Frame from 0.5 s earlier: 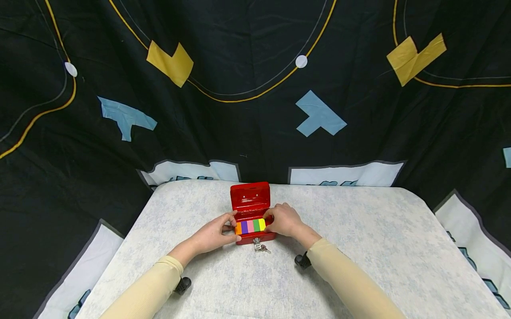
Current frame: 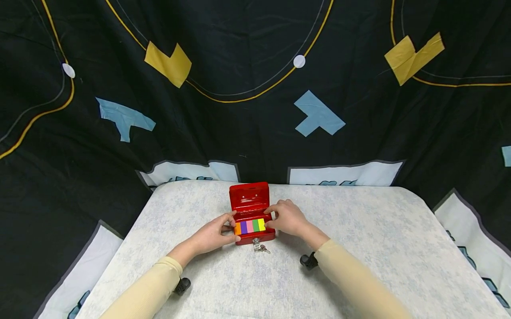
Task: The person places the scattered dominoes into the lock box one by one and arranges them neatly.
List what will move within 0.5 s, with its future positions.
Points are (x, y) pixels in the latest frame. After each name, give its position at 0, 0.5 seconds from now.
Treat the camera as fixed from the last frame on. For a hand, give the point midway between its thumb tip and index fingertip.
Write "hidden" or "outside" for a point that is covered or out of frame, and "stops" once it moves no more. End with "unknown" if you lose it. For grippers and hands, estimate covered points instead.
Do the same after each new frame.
right hand: (259, 219) (285, 213)

